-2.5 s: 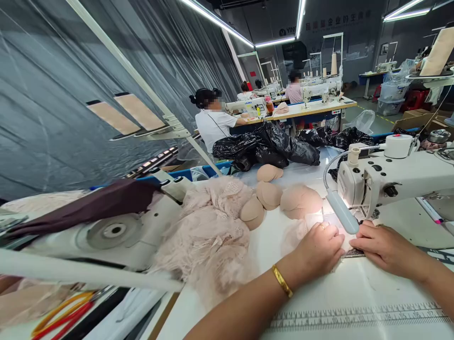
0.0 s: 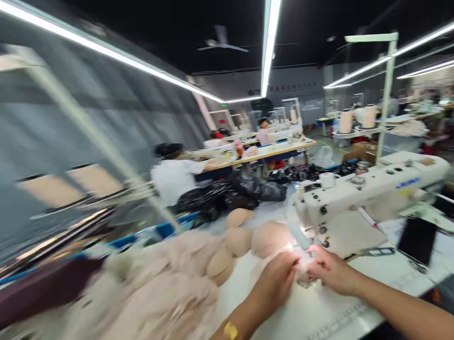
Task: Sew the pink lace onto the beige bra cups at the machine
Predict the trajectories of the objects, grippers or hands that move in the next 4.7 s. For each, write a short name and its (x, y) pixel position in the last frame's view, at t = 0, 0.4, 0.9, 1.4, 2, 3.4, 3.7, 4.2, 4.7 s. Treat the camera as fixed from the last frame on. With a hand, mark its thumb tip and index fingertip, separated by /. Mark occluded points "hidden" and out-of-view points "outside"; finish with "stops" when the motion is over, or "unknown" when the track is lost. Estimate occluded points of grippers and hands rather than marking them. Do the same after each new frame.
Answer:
beige bra cup with pink lace: (301, 262) (274, 271) (300, 310) (305, 308) (306, 301) (314, 311) (312, 307) (313, 305) (322, 293)
left hand: (299, 274)/(302, 265) (274, 268)/(277, 264) (286, 302)/(293, 291) (282, 288)/(291, 285) (285, 287)/(291, 277) (292, 289)/(297, 286) (294, 293)/(300, 285) (303, 293)/(306, 278) (307, 305)/(311, 313)
right hand: (306, 269)/(299, 259) (278, 281)/(279, 262) unknown

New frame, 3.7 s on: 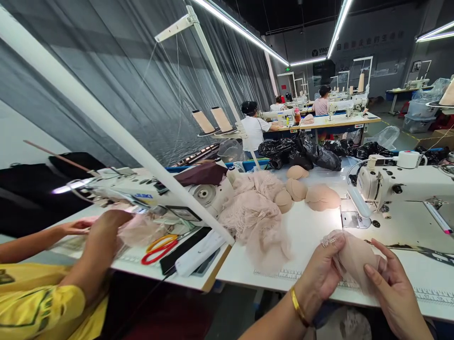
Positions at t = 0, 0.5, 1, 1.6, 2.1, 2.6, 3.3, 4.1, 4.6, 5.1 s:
beige bra cup with pink lace: (354, 257) (355, 256) (361, 253) (363, 247) (363, 244) (361, 243) (358, 237) (360, 233) (358, 228) (354, 221)
left hand: (346, 238)/(347, 237) (355, 242)/(354, 235) (345, 254)/(348, 261) (343, 246)/(353, 254) (342, 244)/(350, 249) (340, 242)/(350, 247) (338, 231)/(342, 237) (351, 225)/(348, 233) unknown
right hand: (368, 266)/(370, 241) (367, 266)/(372, 239) (367, 236)/(362, 242) (370, 231)/(364, 236) (370, 230)/(360, 231) (371, 230)/(361, 231) (370, 242)/(360, 248) (379, 232)/(368, 231) (380, 224)/(370, 222) (368, 234)/(358, 229)

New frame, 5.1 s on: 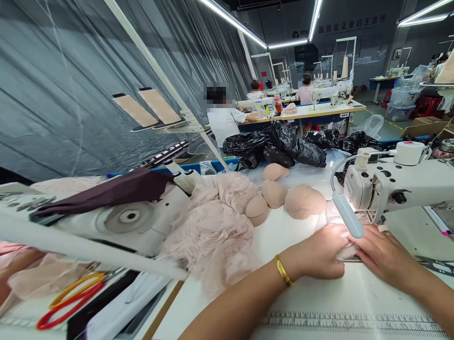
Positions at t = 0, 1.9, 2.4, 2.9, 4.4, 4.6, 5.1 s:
beige bra cup with pink lace: (345, 232) (349, 237) (349, 237) (343, 231) (332, 216) stops
pink lace piece: hidden hidden hidden hidden (294, 270) (318, 280) (323, 290)
left hand: (341, 266)/(350, 257) (340, 236)/(341, 241) (336, 238)/(339, 245) (346, 251)/(346, 255) outside outside (292, 271)/(296, 277)
right hand: (362, 247)/(350, 242) (371, 235)/(356, 228) (369, 231)/(361, 231) (371, 247)/(361, 252) unknown

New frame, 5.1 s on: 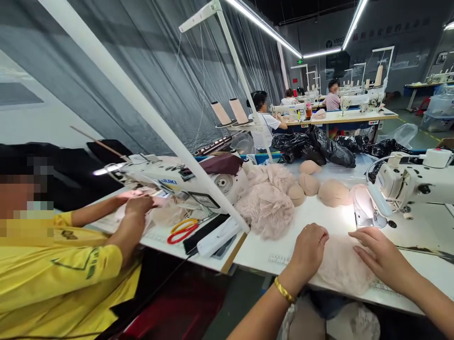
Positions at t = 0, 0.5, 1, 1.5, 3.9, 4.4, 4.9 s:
pink lace piece: (343, 262) (342, 251) (340, 251) (342, 253) (327, 222) stops
beige bra cup: hidden hidden (336, 189) (326, 199) hidden (342, 236) (340, 234)
right hand: (355, 246)/(346, 236) (356, 226)/(351, 241) (354, 223)/(355, 235) (357, 220)/(353, 232) unknown

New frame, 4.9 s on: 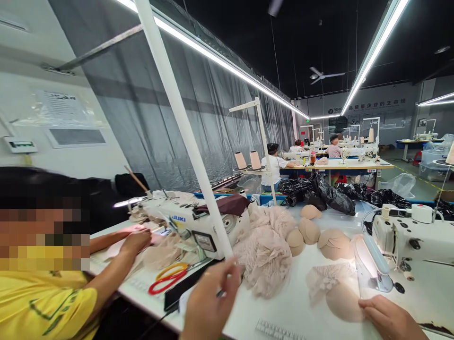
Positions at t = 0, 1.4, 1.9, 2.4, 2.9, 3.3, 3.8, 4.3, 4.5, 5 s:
pink lace piece: (331, 281) (341, 276) (346, 276) (345, 276) (352, 271) (354, 269) (358, 271) (358, 276) (363, 297) (349, 312)
beige bra cup: (345, 301) (367, 293) (370, 293) (372, 293) (376, 292) (377, 290) (376, 292) (376, 292) (372, 297) (356, 324)
left hand: (242, 269)/(240, 258) (374, 307)/(363, 302) (372, 301)/(365, 301) (374, 297)/(366, 303) (376, 291)/(369, 294) (376, 286)/(375, 289) (374, 278)/(372, 281) unknown

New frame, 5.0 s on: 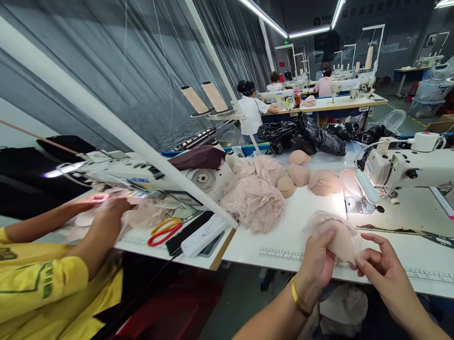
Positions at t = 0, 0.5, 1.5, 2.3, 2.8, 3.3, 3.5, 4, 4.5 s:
pink lace piece: (333, 232) (362, 258) (360, 241) (346, 219) (370, 248) (380, 245) (382, 245) (378, 241) (367, 232)
beige bra cup: (340, 241) (360, 260) (359, 245) (350, 225) (364, 227) (369, 227) (370, 227) (368, 225) (362, 218)
left hand: (336, 226)/(337, 221) (355, 246)/(364, 242) (353, 221)/(353, 221) (346, 212)/(351, 211) (349, 235)/(354, 242) (355, 238)/(363, 240) (358, 237)/(366, 242) (354, 231)/(360, 235) (346, 220)/(351, 224)
right hand: (359, 250)/(360, 232) (377, 229)/(374, 218) (371, 242)/(373, 221) (370, 243)/(370, 217) (374, 216)/(362, 224) (374, 214)/(364, 219) (374, 214)/(365, 219) (377, 213)/(367, 219) (378, 215)/(376, 225)

